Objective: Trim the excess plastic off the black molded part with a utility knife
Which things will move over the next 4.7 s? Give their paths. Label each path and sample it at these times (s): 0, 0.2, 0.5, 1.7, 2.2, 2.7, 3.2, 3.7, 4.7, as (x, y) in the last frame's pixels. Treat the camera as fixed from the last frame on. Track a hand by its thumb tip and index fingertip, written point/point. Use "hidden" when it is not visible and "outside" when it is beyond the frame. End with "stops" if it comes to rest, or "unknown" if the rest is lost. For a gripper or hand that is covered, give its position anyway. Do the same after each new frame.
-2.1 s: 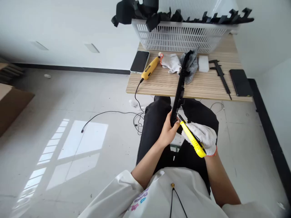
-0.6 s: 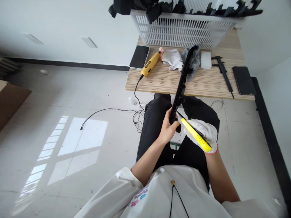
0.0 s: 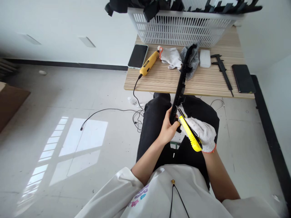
yellow utility knife: (190, 132) (192, 134) (191, 133) (197, 133) (194, 133) (194, 134) (191, 133) (189, 133) (192, 135)

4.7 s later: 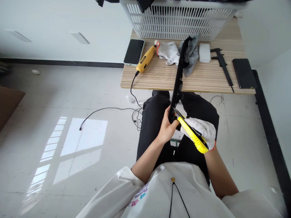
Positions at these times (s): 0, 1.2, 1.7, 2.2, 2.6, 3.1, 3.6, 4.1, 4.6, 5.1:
yellow utility knife: (192, 133) (187, 133) (219, 105) (203, 85) (197, 87) (195, 88) (192, 89) stops
left hand: (179, 119)/(175, 106) (180, 117)/(175, 107) (179, 120)/(175, 109) (184, 120)/(177, 119) (182, 120)/(176, 118) (181, 120)/(179, 113) stops
right hand: (182, 127)/(185, 120) (181, 127)/(181, 119) (206, 101)/(204, 99) (188, 87)/(192, 89) (183, 86)/(190, 86) (181, 88)/(186, 89) stops

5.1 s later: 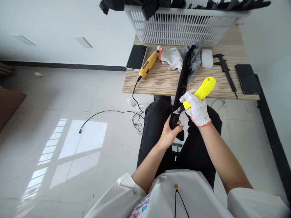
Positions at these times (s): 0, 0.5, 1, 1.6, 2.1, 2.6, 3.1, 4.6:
long black molded plastic part: (181, 85) (181, 85) (182, 85) (182, 85) (182, 85) (183, 85) (183, 84) (181, 106)
yellow utility knife: (197, 96) (196, 95) (194, 95) (192, 96) (193, 96) (197, 96) (197, 97) (213, 130)
left hand: (183, 127)/(180, 120) (183, 127)/(180, 120) (182, 127)/(177, 124) (182, 127)/(177, 124) (182, 127)/(177, 124) (181, 128)/(177, 123) (182, 128)/(177, 124) (189, 144)/(182, 139)
right hand: (184, 94)/(187, 96) (182, 95)/(186, 95) (182, 97)/(184, 96) (180, 95)/(183, 97) (183, 93)/(187, 96) (185, 92)/(190, 96) (185, 93)/(190, 96) (188, 125)/(182, 123)

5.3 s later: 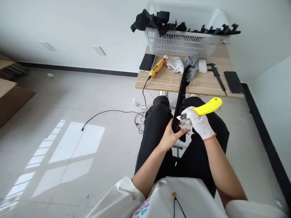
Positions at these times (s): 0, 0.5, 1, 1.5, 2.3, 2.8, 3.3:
long black molded plastic part: (181, 97) (181, 95) (182, 91) (181, 89) (181, 85) stops
yellow utility knife: (202, 110) (202, 110) (201, 107) (197, 105) (195, 104) stops
left hand: (189, 128)/(182, 124) (185, 124)/(179, 122) (185, 120)/(179, 118) (184, 116)/(178, 115) (183, 112)/(178, 113) stops
right hand: (186, 109)/(185, 113) (185, 110)/(185, 111) (183, 107)/(186, 108) (180, 105)/(184, 105) (182, 102)/(182, 105) (182, 101)/(181, 105) (180, 101)/(182, 105)

